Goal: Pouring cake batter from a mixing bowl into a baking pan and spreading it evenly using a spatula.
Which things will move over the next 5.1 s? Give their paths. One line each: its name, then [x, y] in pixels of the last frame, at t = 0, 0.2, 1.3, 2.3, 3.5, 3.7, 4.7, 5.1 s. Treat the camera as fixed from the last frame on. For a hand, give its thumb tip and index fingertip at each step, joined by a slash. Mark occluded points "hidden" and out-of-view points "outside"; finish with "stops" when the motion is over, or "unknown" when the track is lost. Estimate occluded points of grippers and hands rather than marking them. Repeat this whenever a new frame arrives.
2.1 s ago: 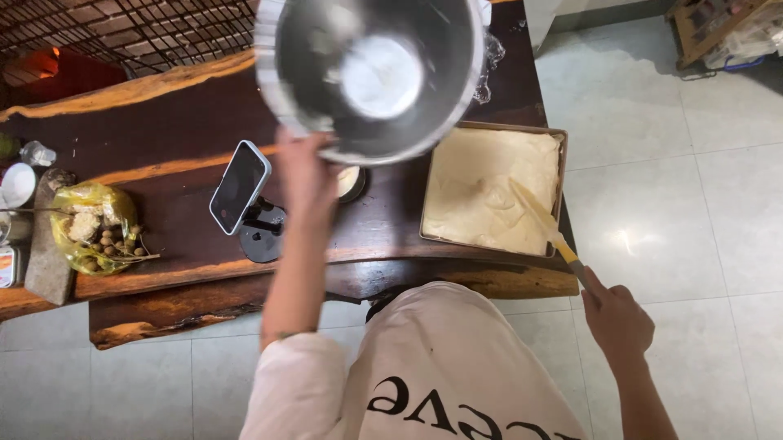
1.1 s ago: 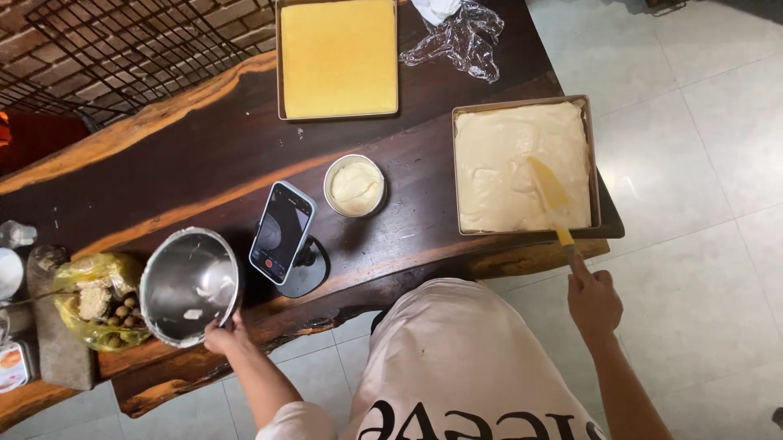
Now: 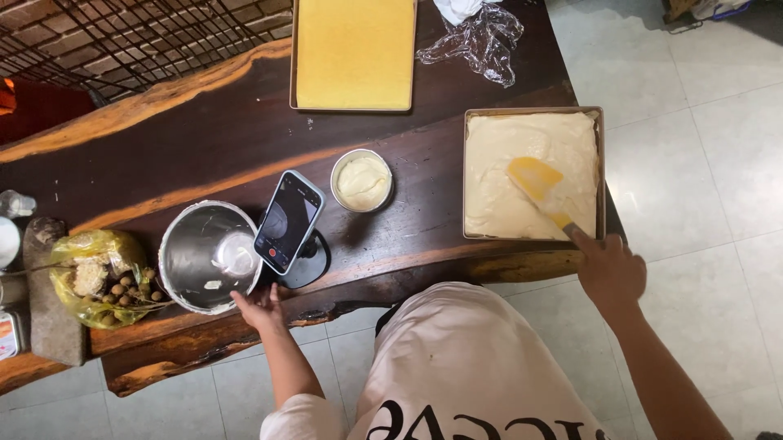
yellow spatula with gray handle: [558, 218] [542, 225] [546, 223] [567, 235] [532, 248] [543, 245] [585, 205] [567, 201]
left hand: [234, 292]/[244, 289] [240, 309]/[259, 310] [352, 275]/[352, 285] [370, 270]/[369, 278] [453, 256]/[456, 234] [459, 255]/[459, 231] [443, 268]/[439, 253] [428, 301]/[417, 292]
right hand: [591, 257]/[572, 228] [576, 254]/[553, 231] [567, 255]/[559, 234] [582, 279]/[587, 257] [559, 297]/[556, 273] [568, 289]/[565, 267] [657, 208]/[616, 206] [631, 203]/[593, 200]

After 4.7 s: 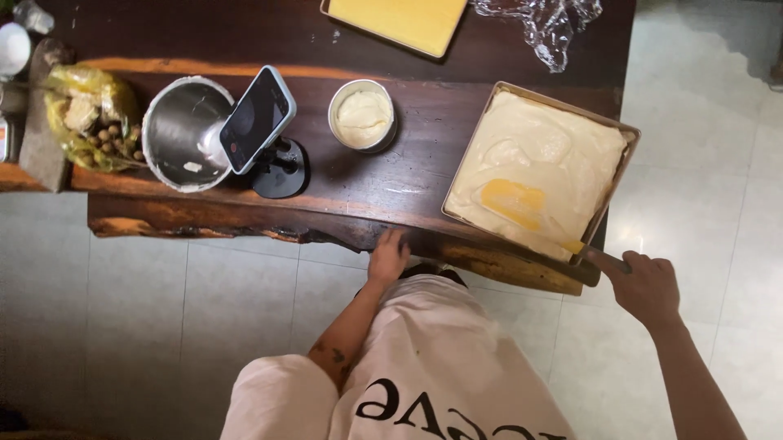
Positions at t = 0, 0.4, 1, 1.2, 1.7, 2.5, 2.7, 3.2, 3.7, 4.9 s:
yellow spatula with gray handle: [564, 241] [552, 229] [575, 196] [579, 187] [574, 181] [553, 192] [554, 193] [539, 208] [540, 201] [592, 230]
left hand: [405, 247]/[407, 230] [381, 271]/[375, 259] [371, 287]/[367, 276] [371, 287]/[367, 276] [371, 285]/[368, 274] [363, 280]/[361, 270] [360, 279]/[359, 269] [356, 271]/[356, 261] [352, 270]/[352, 260] [465, 284]/[459, 274]
right hand: [631, 271]/[592, 254] [612, 256]/[576, 239] [634, 223]/[599, 205] [629, 213]/[604, 196] [609, 216]/[600, 197] [569, 236]/[566, 217] [569, 235]/[568, 214] [543, 253]/[548, 232] [536, 243]/[544, 221] [568, 277]/[593, 263]

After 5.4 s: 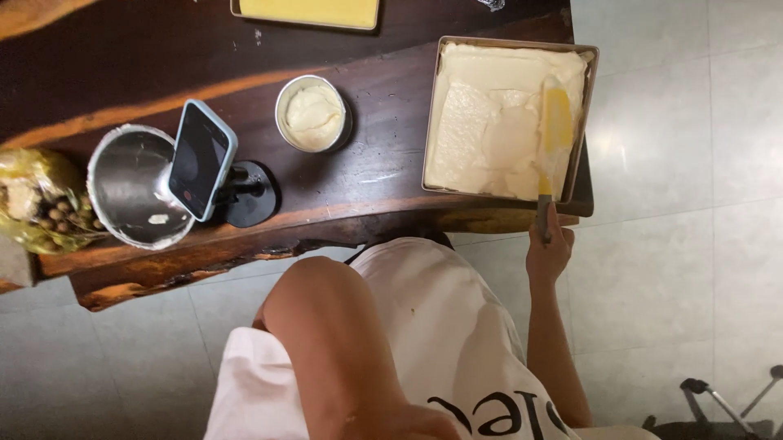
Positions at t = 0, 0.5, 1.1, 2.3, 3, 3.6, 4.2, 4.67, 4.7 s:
yellow spatula with gray handle: [546, 178] [547, 187] [538, 189] [551, 202] [556, 185] [564, 173] [561, 219] [551, 222] [550, 225]
left hand: [375, 210]/[369, 205] [467, 305]/[414, 283] [453, 307]/[373, 281] [371, 232]/[369, 213] [369, 233]/[367, 215] [368, 234]/[366, 215] [376, 232]/[375, 216] [417, 228]/[411, 213] [419, 227]/[412, 212]
right hand: [536, 226]/[554, 206] [536, 234]/[553, 215] [524, 234]/[542, 213] [561, 242]/[558, 229] [560, 223]/[554, 210] [570, 211]/[562, 198] [571, 264]/[563, 251] [558, 262]/[547, 254] [559, 265]/[549, 256]

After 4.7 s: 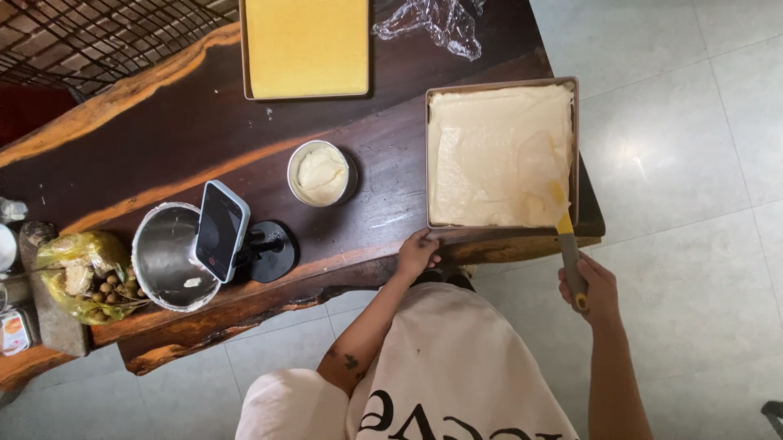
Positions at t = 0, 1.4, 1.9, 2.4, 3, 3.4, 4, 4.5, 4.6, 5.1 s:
yellow spatula with gray handle: [564, 224] [573, 233] [580, 258] [597, 280] [632, 242] [648, 181] [692, 222] [674, 205] [670, 213] [675, 238]
square pan of pale batter: [502, 155] [502, 155] [502, 155] [502, 155] [535, 151] [545, 159] [539, 148] [536, 151] [534, 152] [537, 144]
left hand: [438, 242]/[430, 230] [441, 225]/[436, 224] [435, 231]/[429, 229] [436, 230]/[430, 229] [511, 226]/[510, 229] [501, 228]/[503, 229] [467, 201]/[462, 211] [468, 203]/[464, 213] [468, 202]/[464, 212] [469, 214]/[471, 221]
right hand: [579, 261]/[569, 254] [594, 266]/[589, 250] [601, 294]/[594, 277] [620, 320]/[616, 301] [654, 296]/[656, 268] [681, 218]/[659, 208] [728, 262]/[699, 255] [702, 245]/[698, 222] [700, 245]/[690, 227] [703, 289]/[703, 264]

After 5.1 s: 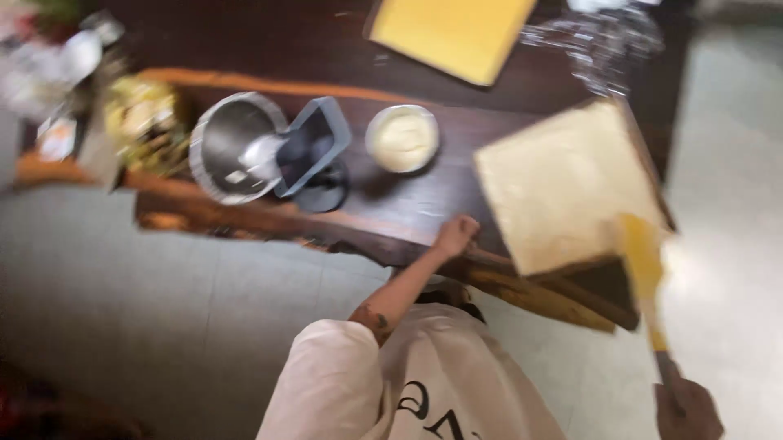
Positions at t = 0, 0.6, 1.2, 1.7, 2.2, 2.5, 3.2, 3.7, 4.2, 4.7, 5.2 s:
yellow spatula with gray handle: [655, 328] [303, 139] [220, 139] stops
square pan of pale batter: [571, 187] [571, 187] [571, 187] [488, 161] [545, 139] [554, 150] [554, 150] [538, 179] stops
small round tin of batter: [403, 139] [403, 139] [403, 139] [403, 139] [403, 139] [403, 139] [403, 139] [403, 139] [403, 139] [390, 110] [404, 126]
left hand: [476, 222]/[475, 230] [335, 274]/[338, 275] [388, 255]/[389, 252] [424, 171]/[419, 175] [453, 110]/[447, 123] [454, 136]/[450, 149] [451, 128]/[445, 143] [462, 155]/[463, 164] [440, 159]/[433, 167] [385, 144]/[378, 140] [369, 154]/[375, 168]
right hand: [655, 389]/[668, 367] [330, 192]/[324, 163] [442, 213]/[440, 213] [563, 169]/[565, 169] [613, 205]/[613, 211] [610, 208]/[606, 215] [604, 233]/[608, 236] [591, 225]/[591, 222] [593, 236]/[599, 235] [605, 252]/[604, 252] [599, 251]/[597, 253]

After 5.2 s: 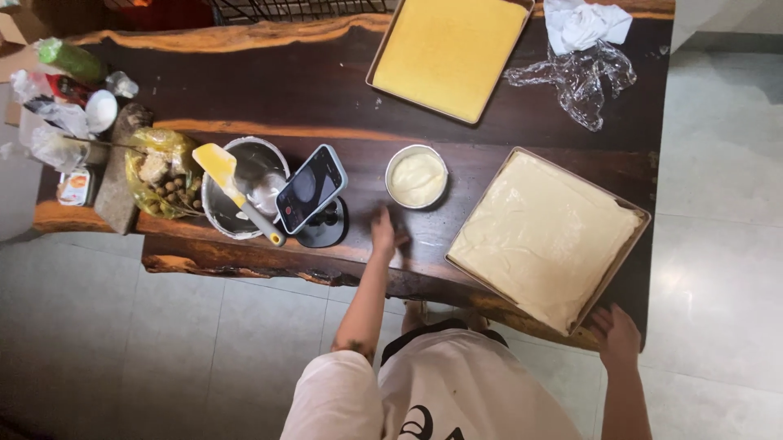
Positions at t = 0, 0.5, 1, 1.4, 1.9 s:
square pan of pale batter: [548, 241] [544, 243] [538, 246] [545, 251] [601, 304]
small round tin of batter: [416, 177] [407, 167] [399, 178] [412, 186] [470, 191]
left hand: [382, 205]/[387, 216] [385, 187]/[385, 192] [381, 196]/[380, 199] [387, 199]/[385, 203] [433, 191]/[429, 200]
right hand: [615, 306]/[612, 306] [596, 299]/[587, 299] [583, 298]/[582, 307] [585, 290]/[585, 291] [640, 356]/[613, 349]

